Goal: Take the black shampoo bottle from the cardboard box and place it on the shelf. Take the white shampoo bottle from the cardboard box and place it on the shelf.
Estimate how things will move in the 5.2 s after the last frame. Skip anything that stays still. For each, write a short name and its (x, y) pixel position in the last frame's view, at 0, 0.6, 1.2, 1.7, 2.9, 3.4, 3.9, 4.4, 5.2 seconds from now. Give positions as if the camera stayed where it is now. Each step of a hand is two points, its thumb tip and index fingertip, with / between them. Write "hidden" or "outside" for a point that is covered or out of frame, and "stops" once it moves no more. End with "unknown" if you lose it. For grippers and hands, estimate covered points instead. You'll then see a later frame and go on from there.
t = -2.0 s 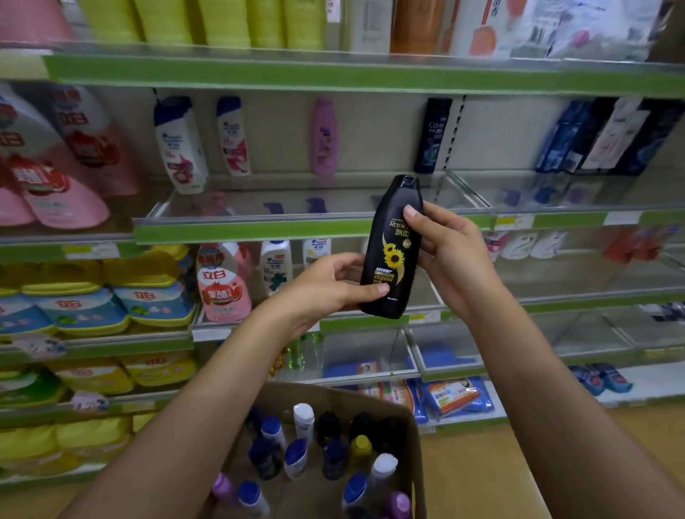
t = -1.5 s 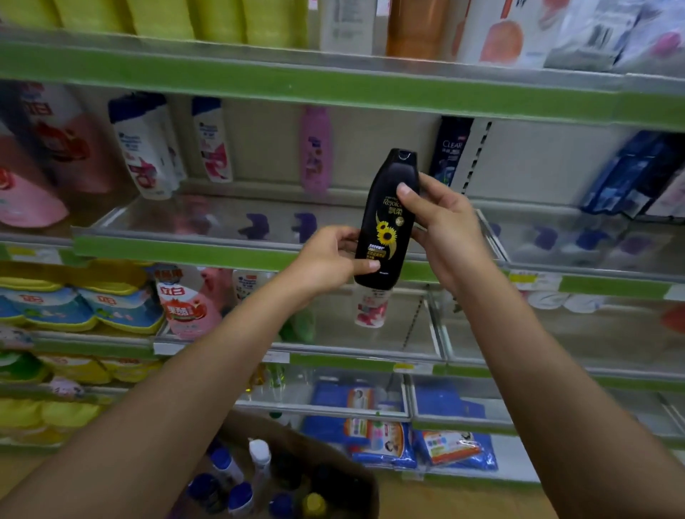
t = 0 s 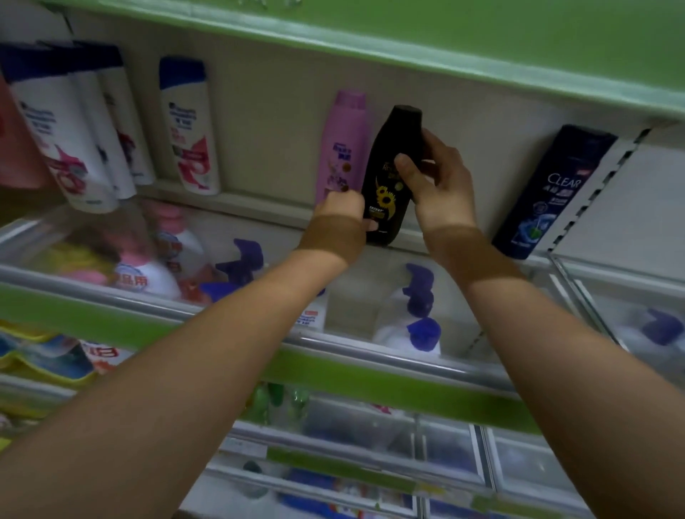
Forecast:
black shampoo bottle with sunflower label: (390, 177) (390, 169) (388, 166) stops
left hand: (374, 221)/(354, 209) (367, 209)/(355, 205) (355, 204)/(346, 205) (207, 300)/(213, 293) outside outside outside outside unknown
right hand: (397, 155)/(416, 129) (403, 151)/(418, 127) (397, 151)/(426, 123) (295, 234)/(319, 195) outside outside outside outside unknown

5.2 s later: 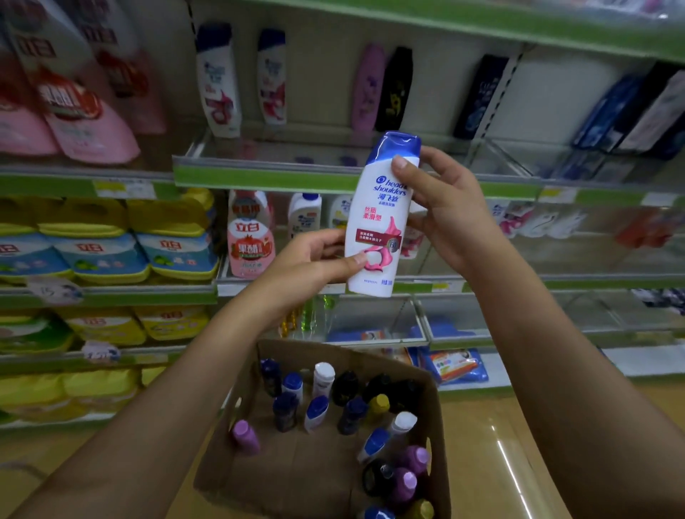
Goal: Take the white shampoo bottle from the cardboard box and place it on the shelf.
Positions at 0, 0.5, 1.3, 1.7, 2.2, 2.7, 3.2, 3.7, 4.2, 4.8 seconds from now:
white shampoo bottle with blue cap: (382, 214) (421, 171) (302, 113) (293, 99) (262, 100) (211, 96) (215, 101) stops
left hand: (370, 260)/(378, 238) (424, 229)/(412, 194) (299, 152)/(296, 135) (290, 137)/(283, 118) (263, 138)/(256, 123) (218, 135)/(208, 124) (263, 116)/(245, 101) (364, 119)/(348, 109) (367, 113)/(352, 103) (358, 110)/(348, 101)
right hand: (394, 165)/(392, 155) (426, 123)/(414, 114) (308, 76)/(307, 71) (301, 68)/(304, 53) (263, 71)/(268, 55) (202, 67)/(219, 44) (286, 103)/(294, 87) (412, 114)/(413, 106) (393, 112)/(398, 100) (403, 113)/(408, 100)

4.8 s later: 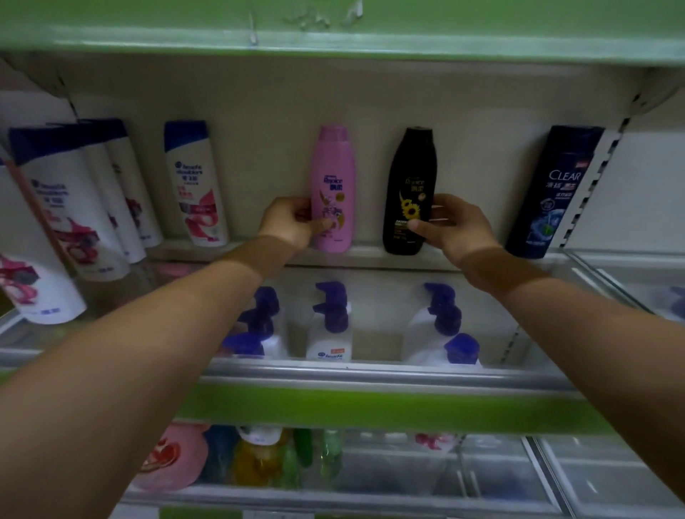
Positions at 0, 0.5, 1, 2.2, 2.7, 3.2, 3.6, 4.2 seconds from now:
left hand: (332, 221)/(322, 206) (334, 222)/(312, 205) (329, 222)/(300, 209) outside outside outside outside outside
right hand: (408, 223)/(419, 201) (408, 222)/(424, 202) (417, 215)/(442, 203) outside outside outside outside outside

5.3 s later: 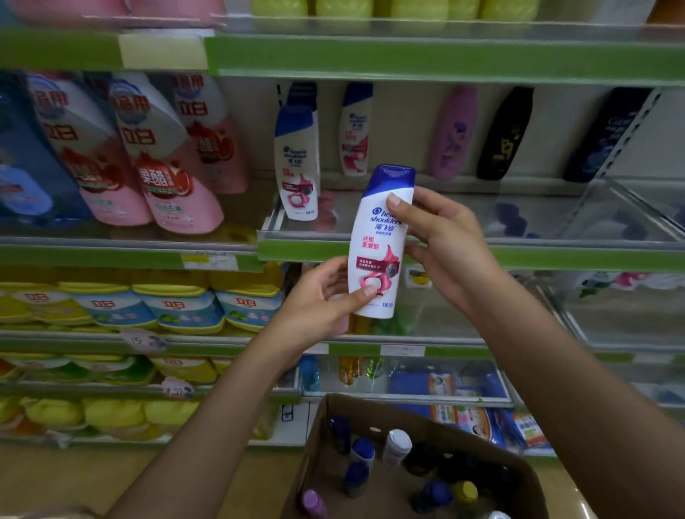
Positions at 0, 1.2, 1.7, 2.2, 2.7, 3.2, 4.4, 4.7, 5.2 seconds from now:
white shampoo bottle with blue cap: (380, 242) (290, 175) (298, 173) (300, 168) (300, 168) (297, 163) stops
white shampoo bottle with blue cap: (363, 455) (363, 455) (363, 455) (363, 455) (363, 455) (363, 455) (361, 446) (374, 431) (387, 410)
left hand: (378, 288)/(372, 262) (291, 212)/(286, 191) (298, 206)/(292, 189) (298, 201)/(293, 191) (295, 205)/(284, 191) (350, 333)/(344, 315) (338, 468)/(337, 456) (343, 460)/(342, 446) (379, 454)/(378, 434)
right hand: (389, 204)/(385, 193) (284, 155)/(300, 138) (290, 146)/(311, 124) (294, 148)/(314, 122) (296, 152)/(323, 130) (374, 315)/(379, 306) (356, 453)/(359, 438) (374, 434)/(375, 418) (389, 385)/(387, 379)

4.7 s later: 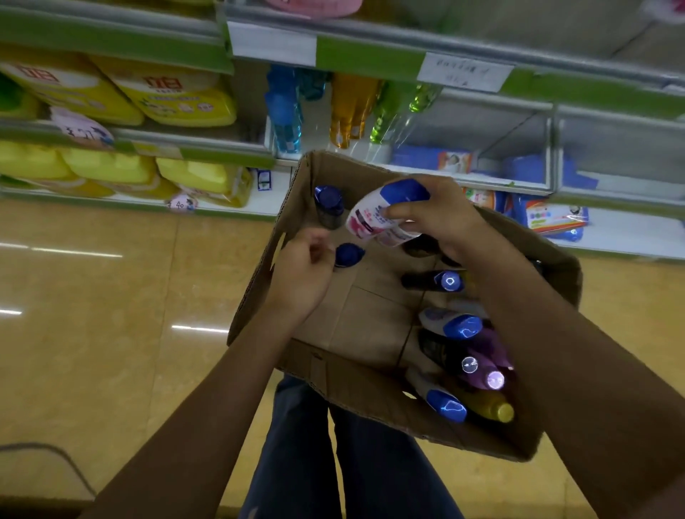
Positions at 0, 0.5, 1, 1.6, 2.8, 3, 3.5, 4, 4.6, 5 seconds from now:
white shampoo bottle with blue cap: (383, 210) (457, 172) hidden hidden hidden hidden hidden hidden hidden hidden
left hand: (333, 244)/(332, 225) (412, 249)/(415, 215) unknown
right hand: (385, 213)/(387, 191) (469, 108)/(465, 97) unknown

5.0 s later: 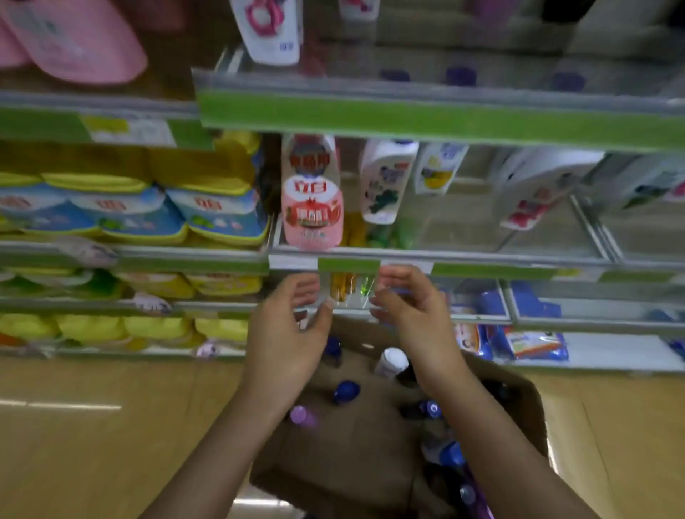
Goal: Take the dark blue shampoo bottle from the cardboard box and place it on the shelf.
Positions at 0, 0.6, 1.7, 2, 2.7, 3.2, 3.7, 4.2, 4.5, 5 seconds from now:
dark blue Clear shampoo bottle: (345, 393) (345, 393) (381, 349) (402, 304) (615, 243) outside outside outside outside outside
left hand: (329, 300)/(325, 275) (312, 394)/(308, 377) (378, 423)/(370, 386) (399, 403)/(382, 367) (679, 384)/(659, 329) outside outside outside outside outside
right hand: (378, 287)/(376, 274) (356, 409)/(352, 365) (393, 319)/(396, 312) (432, 287)/(410, 272) outside outside outside outside outside outside

